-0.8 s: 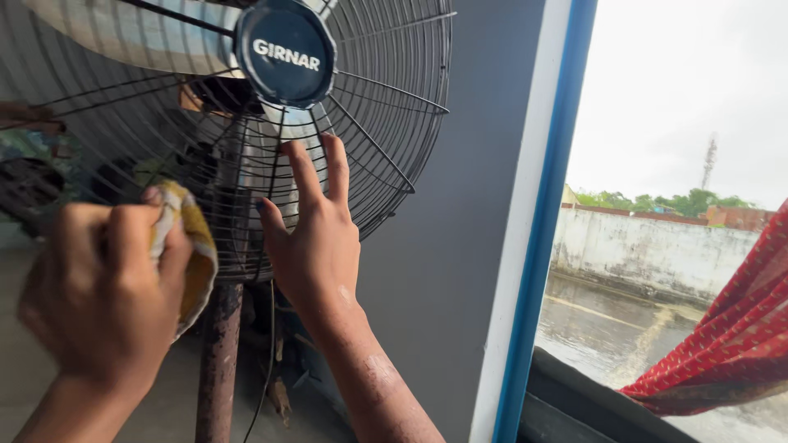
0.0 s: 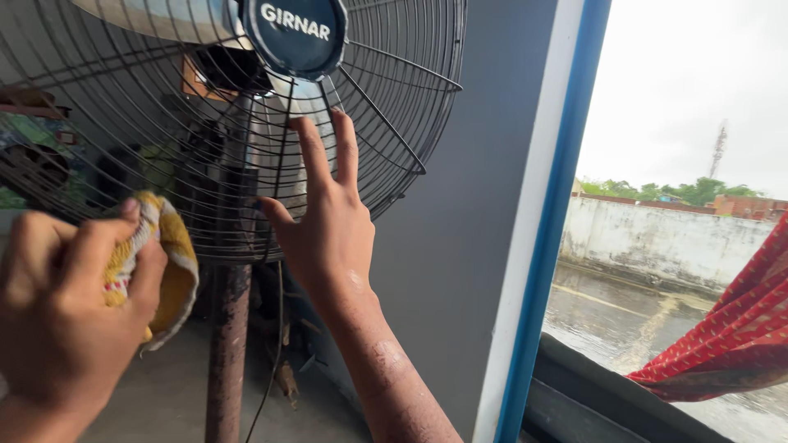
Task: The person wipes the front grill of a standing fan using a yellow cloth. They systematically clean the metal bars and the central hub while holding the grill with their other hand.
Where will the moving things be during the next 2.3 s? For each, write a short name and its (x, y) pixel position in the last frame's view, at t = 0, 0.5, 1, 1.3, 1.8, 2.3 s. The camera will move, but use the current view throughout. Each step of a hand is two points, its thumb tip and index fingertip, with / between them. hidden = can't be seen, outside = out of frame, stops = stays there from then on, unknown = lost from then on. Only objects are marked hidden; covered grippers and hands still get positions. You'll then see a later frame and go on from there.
yellow and white cloth: (160, 268) (224, 191) (112, 377) (83, 307) (134, 275) (163, 288)
black standing fan: (252, 80) (253, 108) (239, 131) (243, 141) (249, 119) (244, 73)
left hand: (149, 239)/(125, 240) (224, 145)/(195, 147) (102, 323)/(74, 322) (16, 245)/(31, 245) (63, 182)/(118, 175) (118, 193)/(144, 190)
right hand: (263, 205)/(309, 113) (262, 268)/(295, 183) (224, 274)/(297, 225) (172, 242)/(183, 248) (211, 224)/(207, 231) (250, 191)/(215, 226)

